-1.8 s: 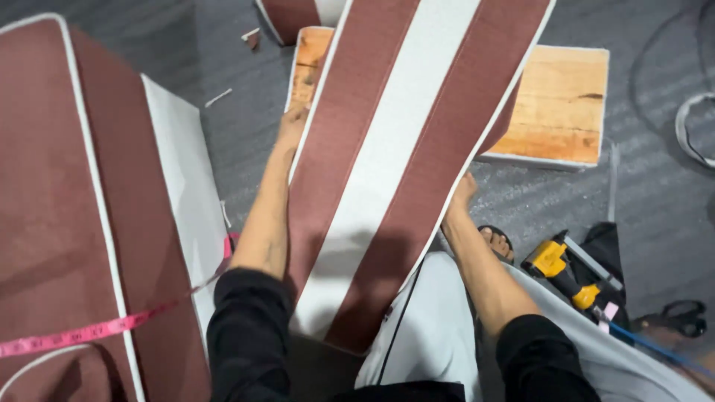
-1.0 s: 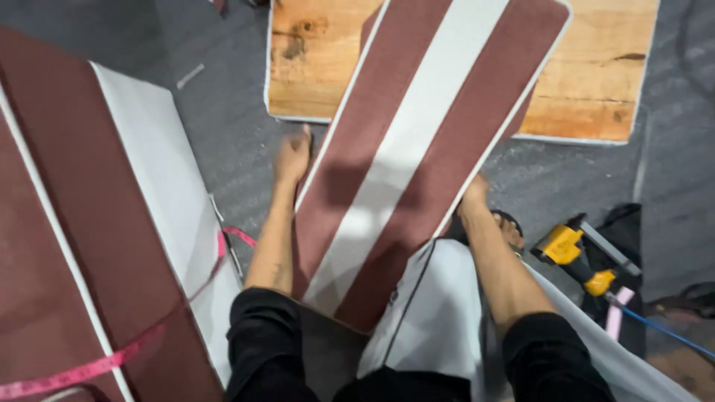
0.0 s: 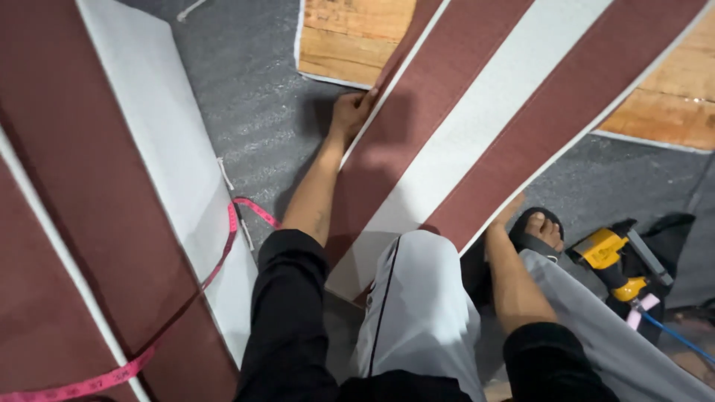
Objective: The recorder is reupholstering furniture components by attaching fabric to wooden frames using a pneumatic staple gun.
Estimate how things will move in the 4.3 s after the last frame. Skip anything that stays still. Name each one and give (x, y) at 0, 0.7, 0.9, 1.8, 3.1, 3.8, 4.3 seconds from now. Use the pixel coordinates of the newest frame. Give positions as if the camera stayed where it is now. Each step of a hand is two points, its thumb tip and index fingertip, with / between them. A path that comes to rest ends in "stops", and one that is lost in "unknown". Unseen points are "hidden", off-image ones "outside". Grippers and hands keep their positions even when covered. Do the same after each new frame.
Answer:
maroon and white striped upholstered panel: (475, 117) (443, 131) (442, 129) (456, 104) (514, 178) (538, 251) (540, 272)
left hand: (375, 91)/(369, 108) (361, 92)/(357, 116) (364, 92)/(360, 113) (326, 102)/(327, 113) (430, 151)/(397, 178) (510, 234)/(460, 245) (515, 268)/(473, 281)
right hand: (501, 169)/(494, 161) (489, 175)/(490, 168) (489, 174)/(494, 166) (524, 185)/(499, 173) (568, 211)/(570, 206) (596, 303)/(573, 262) (566, 309)/(541, 264)

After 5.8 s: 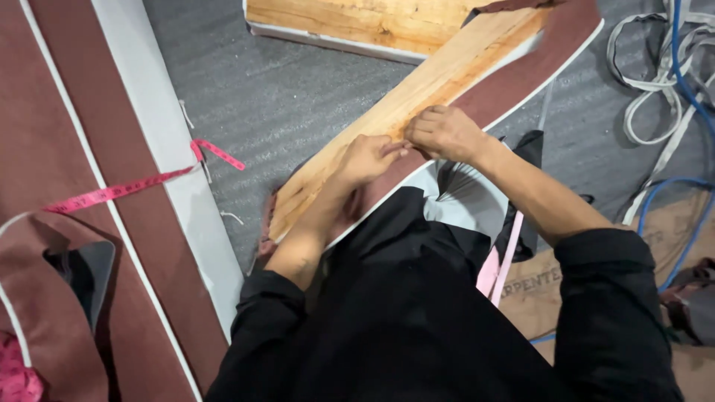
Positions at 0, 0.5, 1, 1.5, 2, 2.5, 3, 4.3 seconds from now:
maroon and white striped upholstered panel: (425, 125) (424, 119) (419, 111) (418, 128) (418, 128) (426, 103) (400, 112) (359, 54)
yellow pneumatic staple gun: (504, 169) (504, 169) (504, 169) (504, 169) (503, 171) (516, 171) (461, 122) (494, 198)
left hand: (406, 153)/(389, 154) (402, 141)/(373, 149) (391, 134)/(371, 150) (391, 137)/(367, 154) (384, 140)/(369, 158) (388, 137)/(370, 153) (396, 134)/(378, 153) (277, 47)/(281, 64)
right hand: (418, 149)/(410, 139) (409, 133)/(414, 126) (394, 127)/(406, 117) (402, 121)/(406, 116) (481, 179)/(484, 173) (496, 167)/(509, 160) (447, 128)/(449, 131) (498, 177)/(504, 176)

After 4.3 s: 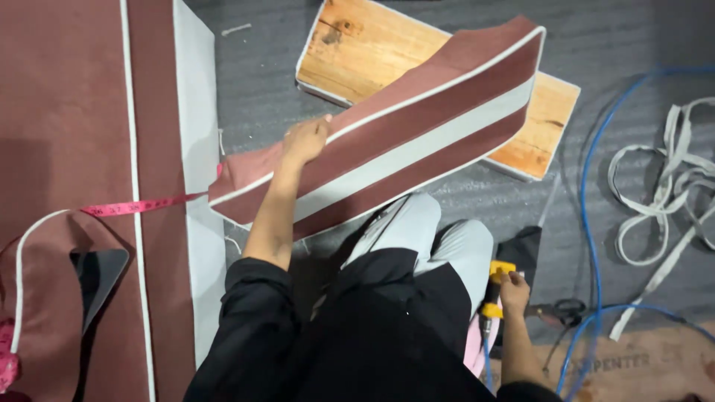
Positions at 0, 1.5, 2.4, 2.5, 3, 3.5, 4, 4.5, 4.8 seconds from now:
maroon and white striped upholstered panel: (397, 140) (368, 118) (419, 163) (426, 161) outside (435, 224) (414, 208) (391, 221) (397, 230)
left hand: (327, 120)/(326, 132) (376, 203)/(377, 187) (315, 202)/(326, 199) (321, 193)/(326, 180) (306, 179)/(287, 104) (448, 300)/(448, 246) (436, 230)/(424, 183) (370, 246)/(352, 228) (361, 241)/(349, 233)
right hand: (505, 272)/(511, 271) (433, 135)/(470, 137) (450, 228)/(470, 222) (464, 241)/(484, 232) (380, 240)/(384, 248) (450, 226)/(456, 199) (419, 224)/(408, 204) (426, 221)/(441, 209) (383, 212)/(423, 174)

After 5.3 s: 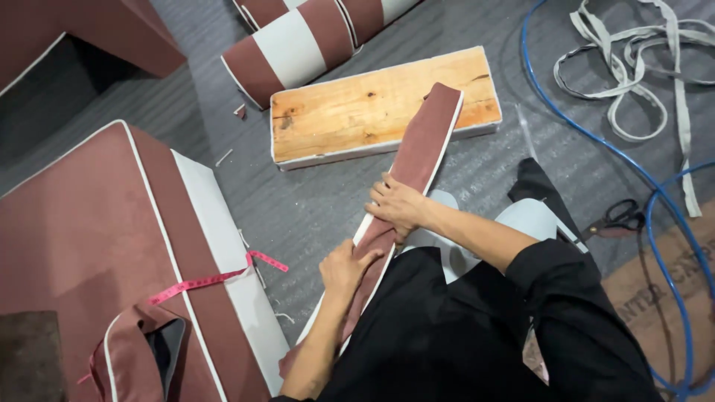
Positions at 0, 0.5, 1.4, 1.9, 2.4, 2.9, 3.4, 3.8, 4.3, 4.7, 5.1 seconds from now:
maroon and white striped upholstered panel: (385, 218) (402, 226) (432, 192) (443, 191) (459, 165) (450, 201) (427, 210) (438, 210) (448, 203) (446, 210) (455, 204)
left hand: (376, 248)/(350, 252) (381, 248)/(376, 261) (423, 201)/(414, 194) (409, 187)/(401, 200) (426, 186)/(414, 185) (403, 203)/(389, 213) (409, 192)/(397, 208) (435, 180)/(419, 196) (437, 186)/(422, 203) (432, 189)/(421, 207) (444, 197)/(430, 214)
right hand: (404, 247)/(369, 205) (391, 255)/(395, 217) (438, 177)/(452, 169) (425, 176)/(434, 173) (427, 158)/(436, 157) (498, 154)/(499, 155) (458, 219)/(444, 216) (457, 215)/(450, 208) (465, 223)/(455, 216) (469, 225)/(461, 217) (488, 224)/(480, 221)

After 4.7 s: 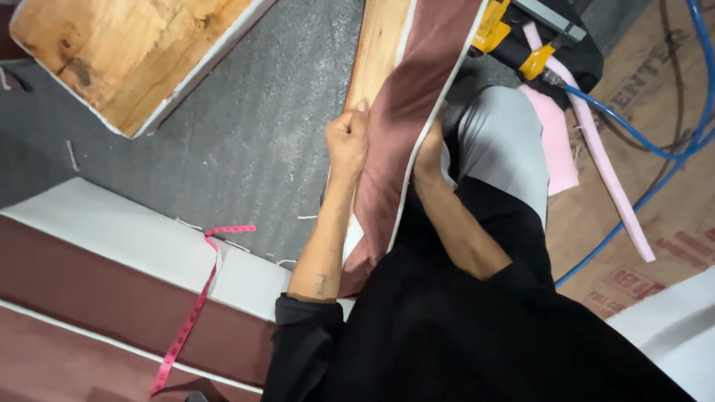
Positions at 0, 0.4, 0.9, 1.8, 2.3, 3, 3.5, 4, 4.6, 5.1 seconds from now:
maroon and white striped upholstered panel: (397, 112) (404, 104) (396, 100) (401, 50) (387, 69) (387, 65) (426, 42) (333, 45) (315, 38) (298, 75)
yellow pneumatic staple gun: (516, 39) (516, 39) (516, 39) (516, 68) (517, 97) (497, 87) (617, 3) (609, 40) (601, 77) (601, 77)
left hand: (366, 103)/(364, 135) (387, 108)/(379, 141) (378, 102)/(371, 133) (406, 75)/(399, 108) (408, 68)/(410, 93) (417, 67)/(416, 88) (365, 193)/(353, 179) (280, 264)/(294, 230) (216, 186)/(224, 164) (231, 185)/(233, 188)
right hand: (433, 111)/(419, 95) (459, 118)/(446, 98) (385, 70)/outside (529, 27)/(533, 3) (487, 125)/(493, 105) (448, 130)/(464, 110) (584, 40)/outside outside outside outside

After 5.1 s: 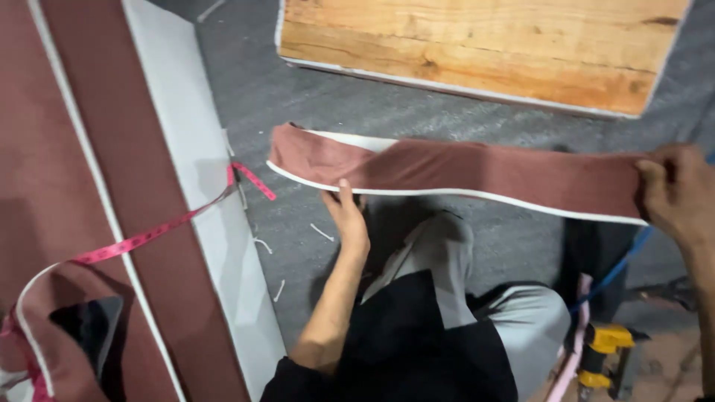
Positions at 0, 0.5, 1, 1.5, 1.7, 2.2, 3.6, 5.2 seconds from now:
maroon and white striped upholstered panel: (464, 173) (536, 204) (528, 192) (483, 180) (506, 182) (502, 139) (475, 151) (468, 150)
left hand: (343, 184)/(325, 178) (325, 169)/(324, 157) (300, 142)/(301, 139) (302, 141)/(302, 140) (307, 128)/(306, 130) (259, 86)/(285, 76) (405, 173)/(430, 168) (388, 171)/(399, 177)
right hand: (641, 159)/(658, 168) (625, 205)/(645, 201) (653, 184)/(671, 186) (664, 157)/(663, 179) (665, 170)/(682, 180) (519, 167)/(546, 100) (467, 176)/(491, 134) unknown

